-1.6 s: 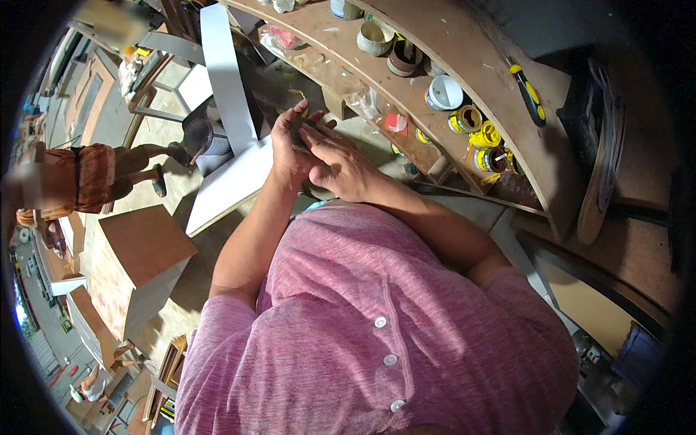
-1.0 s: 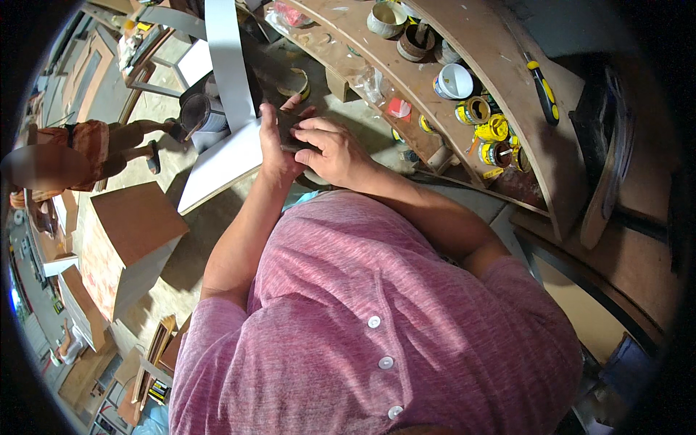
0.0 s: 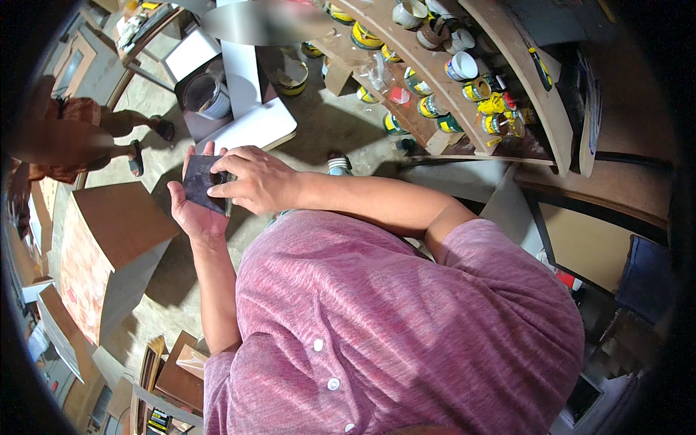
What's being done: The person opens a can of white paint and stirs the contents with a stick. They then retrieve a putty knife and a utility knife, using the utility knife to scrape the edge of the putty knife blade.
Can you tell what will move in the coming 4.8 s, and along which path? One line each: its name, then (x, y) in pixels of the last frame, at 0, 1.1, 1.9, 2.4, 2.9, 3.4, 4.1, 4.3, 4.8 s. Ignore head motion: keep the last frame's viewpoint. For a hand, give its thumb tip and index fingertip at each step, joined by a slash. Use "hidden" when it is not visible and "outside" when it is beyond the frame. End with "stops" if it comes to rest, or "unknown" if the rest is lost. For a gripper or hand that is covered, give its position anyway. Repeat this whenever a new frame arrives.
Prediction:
dark wide-blade putty knife: (204, 183) (179, 226) (169, 262) (147, 260) (121, 253) (115, 262) (120, 291) (115, 288) (113, 292)
left hand: (169, 179)/(195, 147) (147, 223)/(172, 187) (137, 262)/(147, 239) (137, 286)/(134, 259) (125, 247)/(120, 251) (115, 264)/(112, 262) (115, 292)/(117, 289) (112, 289)/(113, 288) (109, 294)/(114, 290)
right hand: (232, 198)/(215, 193) (197, 233)/(156, 210) (167, 264)/(148, 250) (146, 241)/(150, 231) (124, 248)/(135, 245) (122, 232)/(127, 232) (177, 201)/(181, 188) (179, 183)/(186, 174) (154, 65)/(160, 62)

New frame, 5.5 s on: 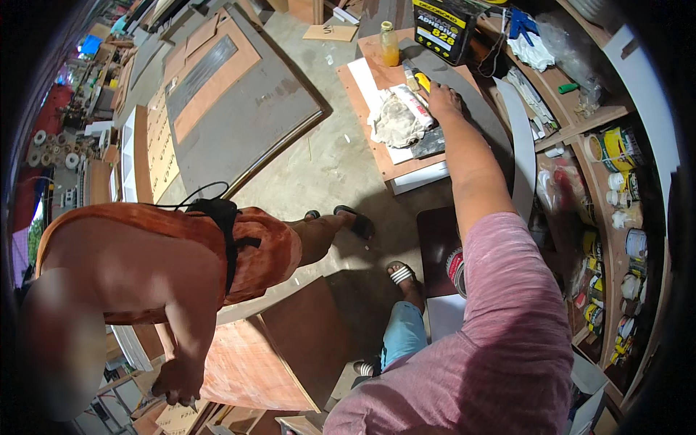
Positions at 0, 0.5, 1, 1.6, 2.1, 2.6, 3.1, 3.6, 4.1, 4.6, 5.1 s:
dark wide-blade putty knife: (302, 419) (314, 428) outside outside (248, 433) (231, 394) (248, 389) (242, 391) (240, 390) (236, 383) (237, 389)
yellow and black utility knife: (424, 83) (487, 190) (364, 414) outside (224, 427) (241, 422) (267, 423) (266, 426) (256, 428) (247, 432) (243, 417)
left hand: (291, 421)/(293, 419) (310, 427)/(309, 423) outside outside (245, 433)/(245, 431) (226, 394)/(226, 387) (242, 389)/(241, 384) (236, 388)/(235, 383) (234, 387)/(237, 384) (229, 380)/(230, 376) (230, 386)/(230, 378)
right hand: (432, 91)/(436, 85) (488, 168)/(486, 182) (381, 406)/(370, 399) outside/(273, 434) (235, 424)/(229, 418) (248, 415)/(246, 409) (270, 417)/(272, 411) (273, 424)/(274, 414) (261, 428)/(266, 419) (255, 429)/(254, 425) (246, 414)/(253, 413)

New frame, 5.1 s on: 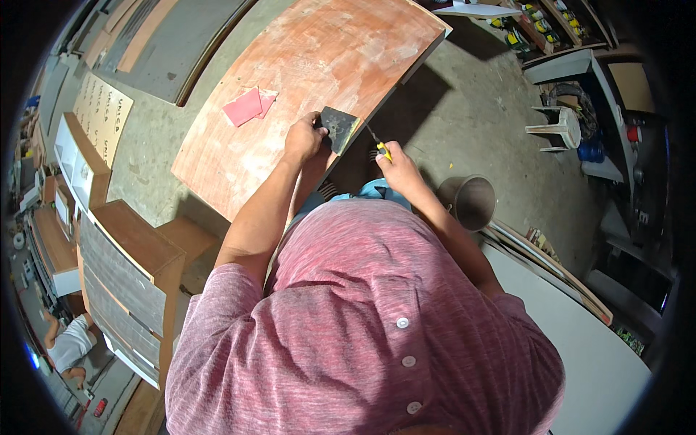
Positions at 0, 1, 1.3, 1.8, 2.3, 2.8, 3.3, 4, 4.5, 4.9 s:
yellow and black utility knife: (383, 150) (359, 156) (358, 157) (358, 155) (357, 149) (362, 160) (364, 144) (360, 150) (364, 154) (359, 148)
left hand: (323, 130)/(318, 115) (332, 147)/(323, 123) stops
right hand: (378, 156)/(386, 148) (361, 163)/(367, 156) (359, 164)/(367, 161) (359, 161)/(367, 159) (357, 150)/(362, 150) (363, 165)/(371, 163) (363, 146)/(367, 147) (363, 157)/(371, 156) (366, 160)/(374, 158) (361, 154)/(368, 154)

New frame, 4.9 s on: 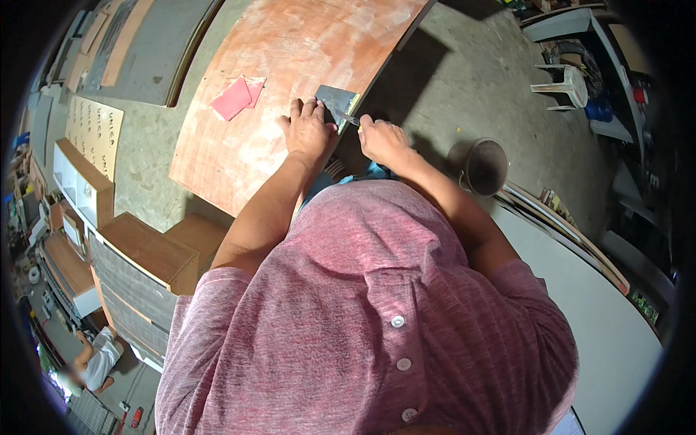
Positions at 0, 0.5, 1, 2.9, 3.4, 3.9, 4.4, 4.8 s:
yellow and black utility knife: (361, 124) (367, 129) (373, 117) (365, 119) (371, 121) (400, 119) (440, 127) (456, 124)
right hand: (364, 131)/(372, 130) (370, 136)/(378, 133) (372, 118)/(376, 118) (369, 124)/(376, 120) (375, 125)/(381, 120) (391, 103)/(385, 112) (440, 128)/(437, 132) (456, 123)/(453, 126)

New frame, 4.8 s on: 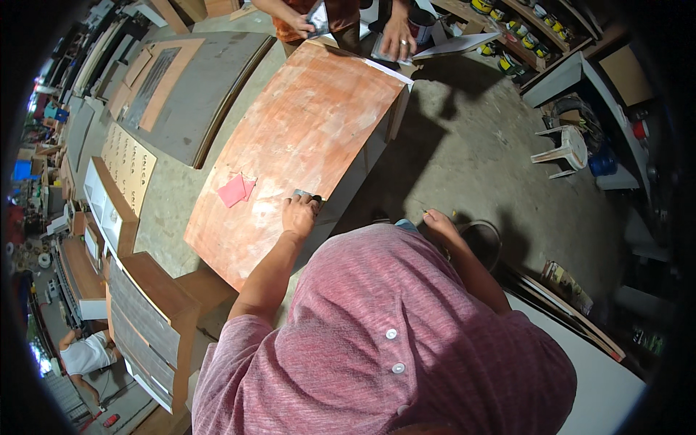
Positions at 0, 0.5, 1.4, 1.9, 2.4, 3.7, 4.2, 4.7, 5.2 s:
dark wide-blade putty knife: (307, 198) (305, 200) (306, 199) (301, 207) (299, 210) (307, 203) (305, 203) (303, 204) (289, 215)
yellow and black utility knife: (428, 215) (438, 207) (421, 203) (313, 160) (306, 162) stops
left hand: (315, 209)/(316, 207) (313, 217)/(313, 213) (313, 212)/(311, 210) (255, 218)/(266, 223) (268, 242)/(272, 244) (305, 207)/(297, 196) (308, 207)/(296, 198) (321, 224)/(301, 195) (297, 212)/(291, 204)
right hand: (426, 215)/(426, 217) (434, 209)/(436, 210) (421, 206)/(423, 200) (317, 166)/(317, 153) (324, 202)/(321, 184) (327, 203)/(323, 186) (321, 208)/(321, 191) (321, 195)/(326, 186) (303, 194)/(304, 190)

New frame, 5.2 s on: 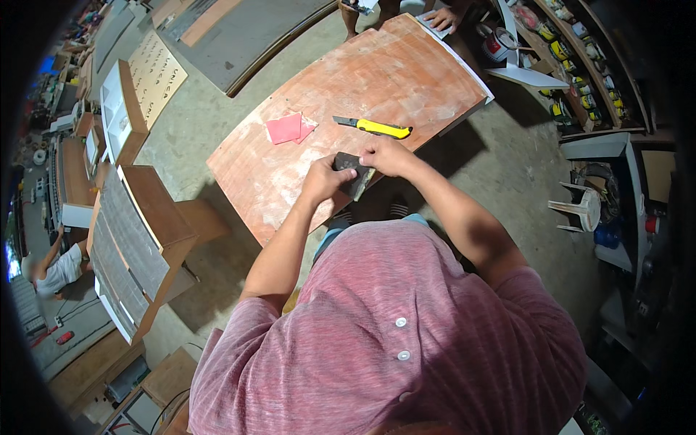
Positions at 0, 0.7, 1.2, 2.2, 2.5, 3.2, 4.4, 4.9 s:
dark wide-blade putty knife: (352, 174) (330, 152) (399, 167) (403, 180) (404, 182) (412, 178) (408, 179) (400, 177)
yellow and black utility knife: (375, 127) (387, 148) (410, 163) (411, 171) (410, 171) (415, 176) (417, 174) (456, 153)
left hand: (353, 173)/(347, 163) (321, 151)/(324, 137) (386, 158)/(391, 146) (386, 174)/(391, 162) (385, 175)/(391, 164) (393, 172)/(397, 162) (387, 173)/(390, 159) (380, 171)/(384, 159)
right hand: (364, 158)/(365, 154) (381, 151)/(383, 144) (412, 165)/(414, 162) (411, 171)/(410, 164) (412, 171)/(412, 167) (416, 178)/(419, 176) (415, 178)/(423, 175) (451, 154)/(450, 154)

